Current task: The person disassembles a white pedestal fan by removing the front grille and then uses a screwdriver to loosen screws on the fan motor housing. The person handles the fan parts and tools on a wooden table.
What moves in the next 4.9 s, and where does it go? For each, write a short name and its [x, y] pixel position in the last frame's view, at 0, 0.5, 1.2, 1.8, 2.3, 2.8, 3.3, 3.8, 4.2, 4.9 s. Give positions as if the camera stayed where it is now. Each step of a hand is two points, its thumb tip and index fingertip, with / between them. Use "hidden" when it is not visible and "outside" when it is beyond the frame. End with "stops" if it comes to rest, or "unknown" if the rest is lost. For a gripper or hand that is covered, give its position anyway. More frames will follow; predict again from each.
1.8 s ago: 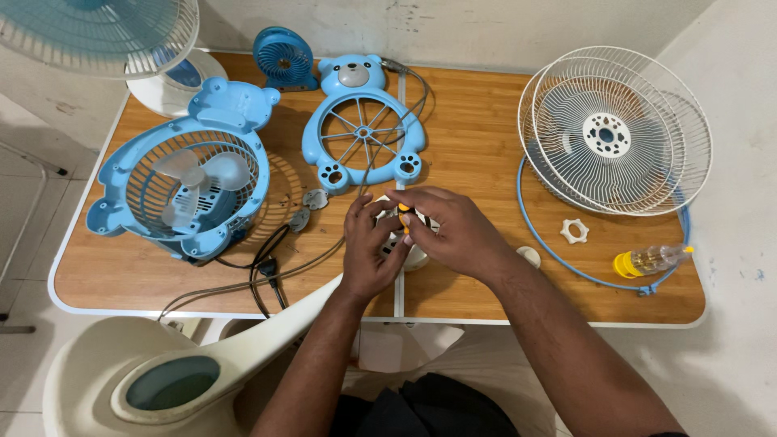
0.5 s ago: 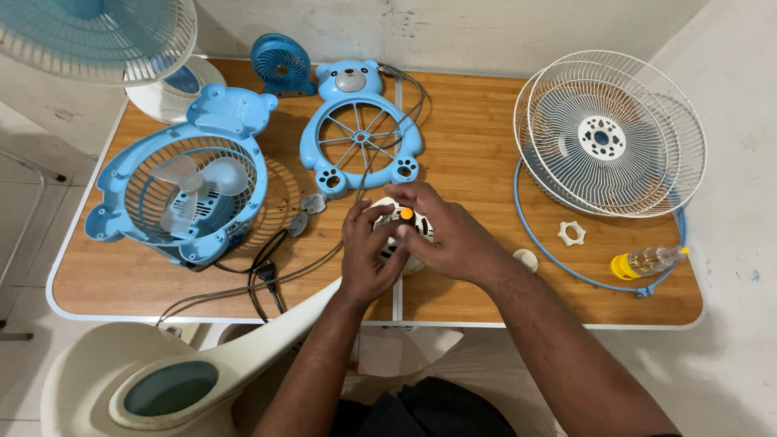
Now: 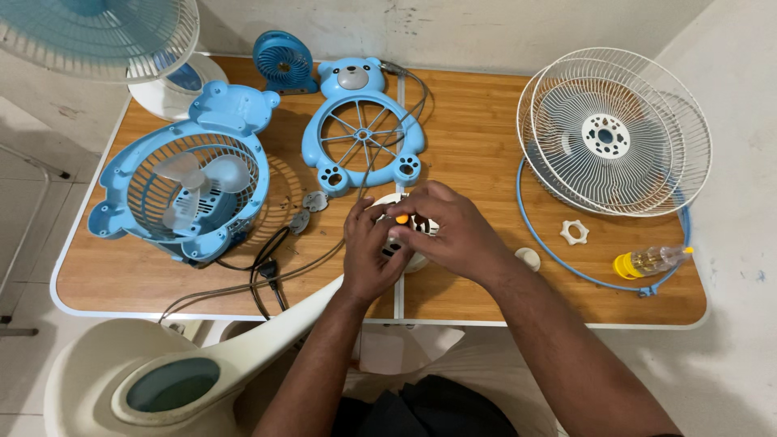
orange and black screwdriver: [402, 221] [406, 219] [403, 215] [407, 213] [383, 216] [381, 213] [382, 209] [392, 179] [385, 182] [379, 182]
left hand: [409, 245]/[401, 219] [408, 239]/[406, 221] [409, 244]/[403, 222] [397, 254]/[381, 212] [369, 237]/[367, 203] [371, 237]/[371, 205] [373, 231]/[377, 207] [364, 216]/[365, 191] stops
right hand: [397, 237]/[391, 212] [404, 226]/[386, 198] [403, 231]/[392, 184] [409, 214]/[399, 185] [382, 222]/[382, 195] [380, 219]/[379, 194] [392, 210]/[384, 185] [397, 179]/[395, 156] [390, 182]/[386, 159] [380, 186]/[375, 157]

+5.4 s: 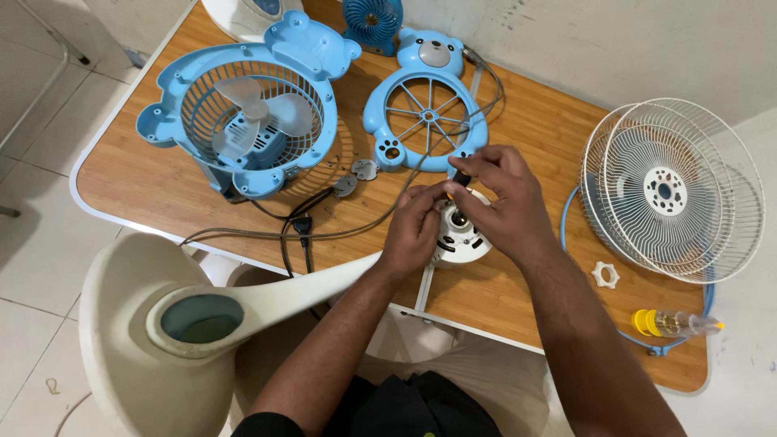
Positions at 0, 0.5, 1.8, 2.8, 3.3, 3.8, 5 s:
orange and black screwdriver: [460, 181] [461, 180] [463, 181] [466, 179] [469, 180] [471, 182] [515, 220]
right hand: [455, 188]/[455, 160] [459, 182]/[461, 159] [461, 182]/[461, 158] [470, 182]/[464, 150] [477, 177]/[467, 152] [479, 182]/[471, 158] [522, 220]/[532, 200]

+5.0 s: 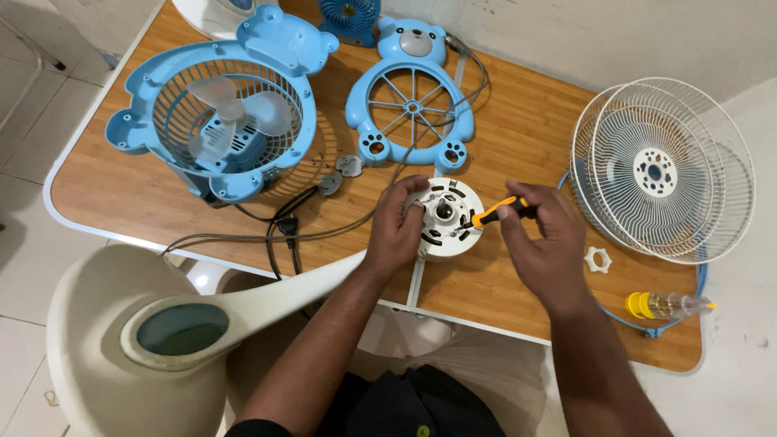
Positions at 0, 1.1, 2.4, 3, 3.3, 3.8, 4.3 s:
orange and black screwdriver: [498, 211] [475, 221] [472, 216] [473, 215] [486, 210] [507, 237] hidden
right hand: [504, 211]/[514, 190] [472, 231]/[472, 194] [475, 225]/[470, 191] [475, 221]/[470, 192] [501, 214]/[502, 186] [513, 244]/[522, 247] [471, 251]/[479, 231]

